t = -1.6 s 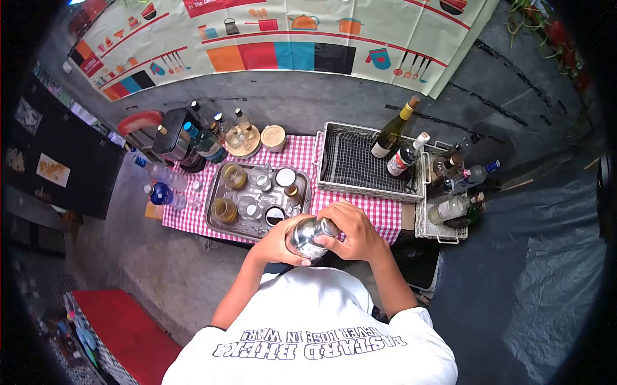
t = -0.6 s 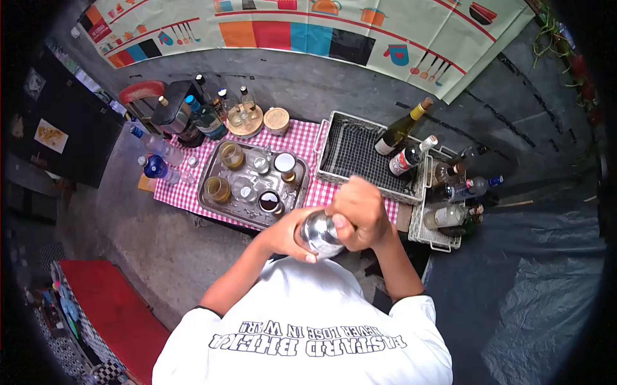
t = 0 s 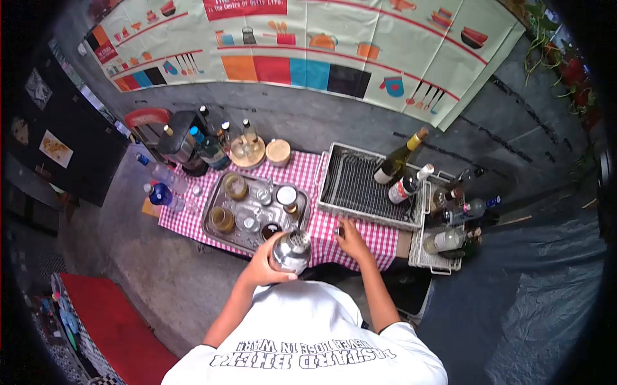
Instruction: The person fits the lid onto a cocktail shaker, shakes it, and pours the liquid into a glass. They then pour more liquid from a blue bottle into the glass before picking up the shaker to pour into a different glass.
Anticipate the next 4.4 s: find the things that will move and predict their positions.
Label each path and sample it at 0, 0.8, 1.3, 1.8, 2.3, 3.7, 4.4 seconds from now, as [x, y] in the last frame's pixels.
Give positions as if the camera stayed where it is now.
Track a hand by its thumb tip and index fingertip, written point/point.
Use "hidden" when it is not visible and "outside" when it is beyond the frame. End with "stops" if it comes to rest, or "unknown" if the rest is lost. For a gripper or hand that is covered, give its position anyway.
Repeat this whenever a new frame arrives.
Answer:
steel cocktail shaker cup: [286, 257] [285, 252] [267, 235] [208, 212] [202, 220] [234, 250] [238, 253]
steel shaker strainer lid: [295, 244] [296, 241] [275, 222] [215, 197] [207, 208] [238, 230] [242, 231]
left hand: [296, 280]/[291, 233] [293, 275]/[291, 229] [278, 254]/[275, 211] [212, 238]/[214, 192] [185, 225]/[196, 200] [203, 231]/[206, 216] [204, 231]/[206, 216]
right hand: [335, 236]/[339, 219] [341, 234]/[349, 213] [267, 250]/[285, 214] [192, 218]/[226, 187] [196, 224]/[216, 196] [225, 238]/[249, 220] [230, 240]/[252, 220]

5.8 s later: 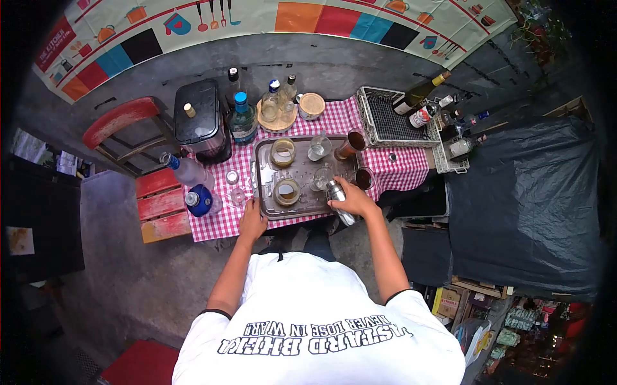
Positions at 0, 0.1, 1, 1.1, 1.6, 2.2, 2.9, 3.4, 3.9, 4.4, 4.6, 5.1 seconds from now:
steel cocktail shaker cup: [343, 213] [343, 212] [345, 208] [346, 205] [345, 210] [347, 204] [346, 203] [349, 195] [348, 186] [340, 185] [339, 184] [342, 177]
steel shaker strainer lid: [335, 191] [334, 190] [336, 185] [336, 183] [333, 189] [333, 183] [330, 184] [330, 181] [328, 178] hidden hidden hidden
right hand: [330, 205]/[337, 178] [330, 205]/[337, 178] [330, 200]/[338, 173] [330, 197]/[338, 169] [330, 204]/[335, 176] [329, 197]/[332, 170] [327, 198]/[329, 172] [331, 196]/[325, 170] [333, 194]/[324, 170] [334, 194]/[319, 173] [335, 193]/[320, 174] [338, 190]/[319, 170]

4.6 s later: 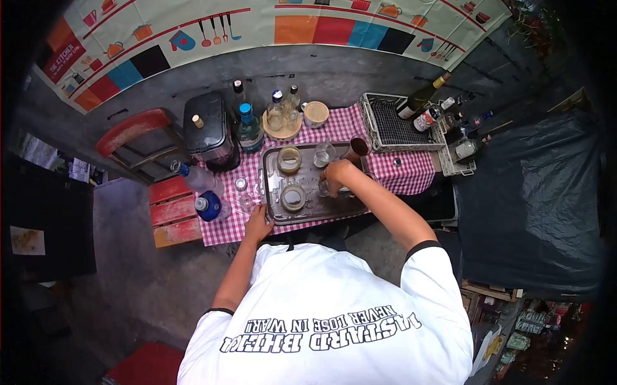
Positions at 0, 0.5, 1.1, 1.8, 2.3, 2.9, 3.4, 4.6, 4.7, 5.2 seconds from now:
steel cocktail shaker cup: [343, 189] [345, 182] [390, 175] [390, 200] [385, 206] [347, 210] [300, 228] [300, 244] [307, 237] [393, 189]
steel shaker strainer lid: hidden hidden [385, 160] [390, 189] [389, 194] [359, 198] [309, 213] [308, 224] [314, 217] [403, 176]
small steel shaker cap: [397, 162] [397, 162] [397, 162] [393, 161] [400, 156] [379, 190] [319, 204] hidden hidden [413, 167]
left hand: [273, 222]/[265, 204] [277, 225]/[261, 206] [391, 207]/[362, 170] [402, 208]/[382, 180] [395, 215]/[379, 184] [361, 224]/[348, 183] [316, 241]/[296, 196] [314, 261]/[306, 210] [316, 252]/[311, 202] [399, 197]/[382, 167]
right hand: [338, 198]/[325, 180] [341, 194]/[323, 176] [391, 189]/[380, 147] [392, 166]/[396, 156] [394, 162]/[395, 153] [384, 201]/[379, 177] [328, 212]/[318, 191] [313, 205]/[321, 206] [325, 199]/[325, 202] [405, 183]/[395, 159]

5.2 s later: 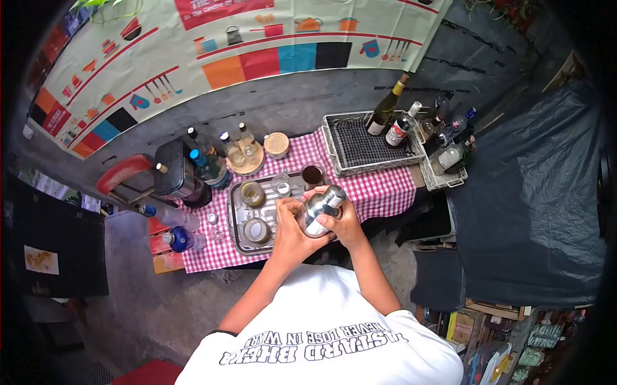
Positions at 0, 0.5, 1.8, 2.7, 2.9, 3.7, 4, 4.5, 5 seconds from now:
steel cocktail shaker cup: [312, 223] [363, 220] [328, 241] [320, 223] [280, 227] [232, 214] [235, 217] [237, 217] [233, 220]
steel shaker strainer lid: [323, 208] [374, 205] [358, 188] stops
small steel shaker cap: [335, 196] [379, 195] [360, 180] stops
left hand: [327, 230]/[298, 201] [375, 234]/[351, 200] [347, 253]/[327, 228] [334, 242]/[311, 203] [291, 248]/[267, 211] [222, 243]/[209, 227] [222, 241]/[215, 227] [216, 237]/[207, 222] [218, 248]/[211, 232]
right hand: [318, 217]/[317, 190] [373, 221]/[366, 191] [358, 185]/[358, 176] [334, 244]/[319, 198] [282, 249]/[270, 202] [235, 226]/[228, 201] [239, 229]/[234, 206] [240, 229]/[234, 201] [220, 253]/[213, 228]

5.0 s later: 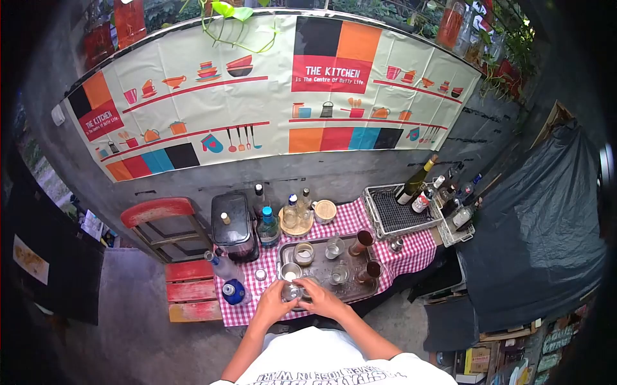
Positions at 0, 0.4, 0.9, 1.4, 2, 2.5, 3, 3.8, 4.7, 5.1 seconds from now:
clear measuring shot glass: [291, 293] [325, 293] [323, 286] [270, 272] [260, 276] [257, 270] [283, 274] [377, 286] [370, 289] [348, 291]
frosted vodka bottle with blue neck: [225, 267] [225, 267] [225, 267] [225, 267] [225, 265] [190, 259] [182, 293] [292, 318] [272, 312] [254, 314]
left hand: [297, 299]/[289, 285] [330, 302]/[314, 279] [188, 279]/[175, 268] [212, 264]/[196, 234] [226, 255]/[224, 262] [192, 233]/[185, 245] [241, 272]/[220, 279] [367, 295]/[358, 295] [356, 303]/[345, 297] [336, 304]/[326, 301]
right hand: [299, 304]/[295, 280] [325, 304]/[327, 283] [320, 298]/[323, 276] [266, 283]/[271, 261] [255, 285]/[263, 266] [252, 282]/[259, 260] [280, 290]/[282, 260] [376, 300]/[375, 275] [370, 300]/[367, 279] [348, 304]/[345, 281]

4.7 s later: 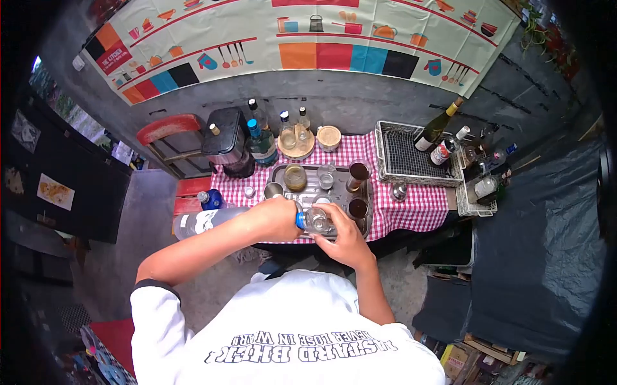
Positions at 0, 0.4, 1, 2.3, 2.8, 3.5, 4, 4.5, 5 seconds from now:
clear measuring shot glass: [318, 220] [293, 216] [260, 208] [224, 192] [218, 187] [237, 188] [252, 191] [261, 187] [269, 188]
frosted vodka bottle with blue neck: [222, 221] [205, 219] [183, 206] [166, 178] [164, 175] [175, 166] [197, 171] [209, 175] [215, 177]
left hand: [301, 233]/[294, 223] [277, 226]/[271, 221] [243, 217]/[236, 213] [206, 195]/[207, 192] [200, 190]/[199, 186] [175, 142]/[171, 149] [190, 151]/[186, 158] [203, 157]/[200, 163] [209, 159]/[206, 165]
right hand: [316, 235]/[317, 206] [290, 230]/[293, 202] [257, 223]/[261, 196] [219, 203]/[226, 182] [211, 197]/[220, 176] [228, 197]/[239, 179] [245, 199]/[256, 185] [255, 195]/[266, 179] [265, 195]/[273, 177]

